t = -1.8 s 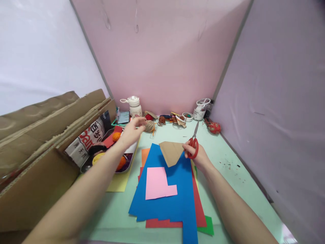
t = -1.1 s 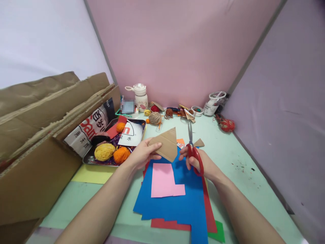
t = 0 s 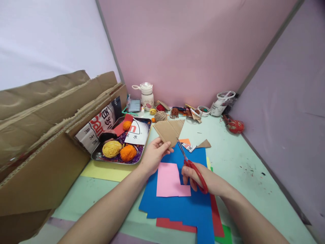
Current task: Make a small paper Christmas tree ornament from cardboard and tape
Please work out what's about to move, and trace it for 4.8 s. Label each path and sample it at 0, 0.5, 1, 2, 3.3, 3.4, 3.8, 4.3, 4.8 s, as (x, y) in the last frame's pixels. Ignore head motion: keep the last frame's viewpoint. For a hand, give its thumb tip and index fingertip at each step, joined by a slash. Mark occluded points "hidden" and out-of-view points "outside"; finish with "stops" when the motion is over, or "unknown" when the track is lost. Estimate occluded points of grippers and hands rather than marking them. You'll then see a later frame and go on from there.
red-handled scissors: (190, 165) (187, 167) (187, 166) (192, 160) (191, 160) (191, 161) (190, 161) (196, 155) (191, 159)
brown cardboard tree cutout: (169, 131) (174, 134) (175, 136) (181, 130) (179, 131) (179, 131) (178, 132) (187, 124) (183, 127)
right hand: (182, 168)/(186, 182) (180, 169)/(185, 183) (179, 168)/(186, 182) (186, 158)/(190, 171) (184, 160)/(188, 171) (184, 160)/(188, 172) (185, 159)/(188, 171) (189, 154)/(193, 171) (184, 158)/(189, 171)

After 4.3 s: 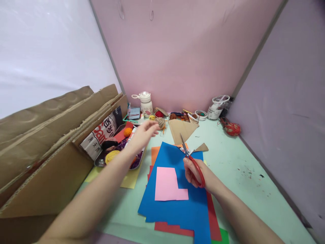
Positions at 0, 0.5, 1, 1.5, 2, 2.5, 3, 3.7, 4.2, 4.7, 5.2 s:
red-handled scissors: (191, 159) (187, 163) (186, 164) (185, 164) (185, 164) (186, 166) (184, 166) stops
brown cardboard tree cutout: (182, 129) (178, 132) (177, 133) (177, 134) (175, 134) (169, 135) (164, 135) (171, 138) stops
left hand: (158, 125)/(158, 124) (174, 141)/(173, 147) (174, 143)/(173, 148) (173, 143)/(173, 149) (172, 142)/(172, 148) (164, 138)/(161, 142) (169, 143)/(166, 139) (175, 146)/(171, 140) (175, 147)/(173, 141) (175, 146)/(172, 142) (169, 141)/(169, 138)
right hand: (184, 158)/(188, 175) (180, 162)/(186, 175) (179, 164)/(185, 175) (178, 166)/(184, 175) (178, 166)/(184, 175) (179, 171)/(186, 173) (178, 167)/(182, 175) (178, 164)/(179, 176) (178, 164)/(179, 176) (177, 165)/(180, 176) (176, 166)/(180, 176)

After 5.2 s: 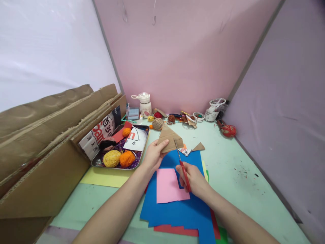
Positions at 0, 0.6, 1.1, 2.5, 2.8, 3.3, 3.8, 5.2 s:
red-handled scissors: (182, 165) (183, 164) (184, 163) (193, 155) (186, 164) (186, 165) (185, 164) (213, 147)
brown cardboard tree cutout: (169, 139) (173, 143) (173, 142) (171, 136) (168, 133) (178, 142) stops
left hand: (169, 140)/(169, 137) (174, 145)/(173, 142) (173, 144)/(173, 142) (172, 143)/(173, 142) (166, 138)/(168, 138) (175, 145)/(177, 145) (175, 145)/(178, 144) (179, 149)/(178, 150)
right hand: (176, 165)/(179, 175) (177, 165)/(182, 175) (177, 162)/(183, 174) (184, 155)/(187, 163) (178, 166)/(185, 175) (177, 165)/(184, 175) (179, 163)/(186, 176) (196, 146)/(201, 148)

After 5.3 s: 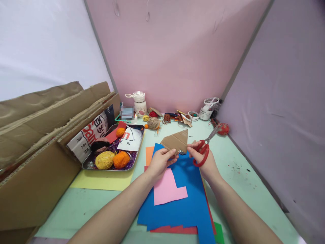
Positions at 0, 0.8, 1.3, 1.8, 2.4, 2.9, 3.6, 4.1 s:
red-handled scissors: (205, 146) (194, 152) (181, 166) (179, 168) (178, 167) stops
brown cardboard tree cutout: (177, 142) (163, 135) (161, 135) (163, 137) (163, 137) stops
left hand: (176, 150)/(176, 152) (166, 141)/(163, 141) (165, 140)/(163, 141) (167, 142)/(164, 141) (168, 142)/(165, 141) (169, 143)/(166, 143) stops
right hand: (188, 147)/(193, 148) (186, 151)/(183, 161) (173, 166)/(174, 180) (172, 183)/(171, 180) (171, 169)/(174, 183) (171, 168)/(173, 181) (171, 165)/(175, 180) (171, 165)/(175, 180)

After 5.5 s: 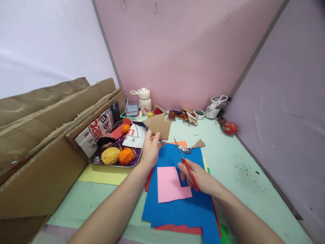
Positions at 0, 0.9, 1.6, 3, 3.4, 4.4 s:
brown cardboard tree cutout: (159, 126) (176, 133) (176, 134) (180, 133) (177, 133) (181, 139)
left hand: (161, 133)/(159, 132) (168, 138)/(170, 132) (169, 138)/(170, 134) (176, 142)/(175, 147) (172, 139)/(173, 144) (175, 142)/(173, 147)

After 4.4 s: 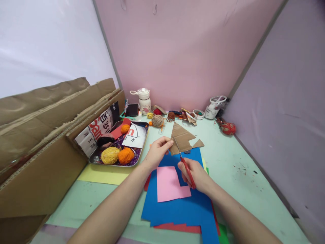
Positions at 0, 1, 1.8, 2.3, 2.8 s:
red-handled scissors: (183, 161) (184, 165) (184, 161) (182, 163) (213, 146)
brown cardboard tree cutout: (180, 139) (165, 133) (173, 139) (165, 133) (181, 141)
left hand: (174, 142)/(172, 146) (172, 140)/(170, 143) (181, 147)/(179, 152) (174, 141)/(172, 143) (179, 149)/(176, 150)
right hand: (177, 162)/(183, 172) (177, 164)/(183, 172) (179, 161)/(183, 173) (176, 164)/(182, 172) (195, 144)/(198, 147)

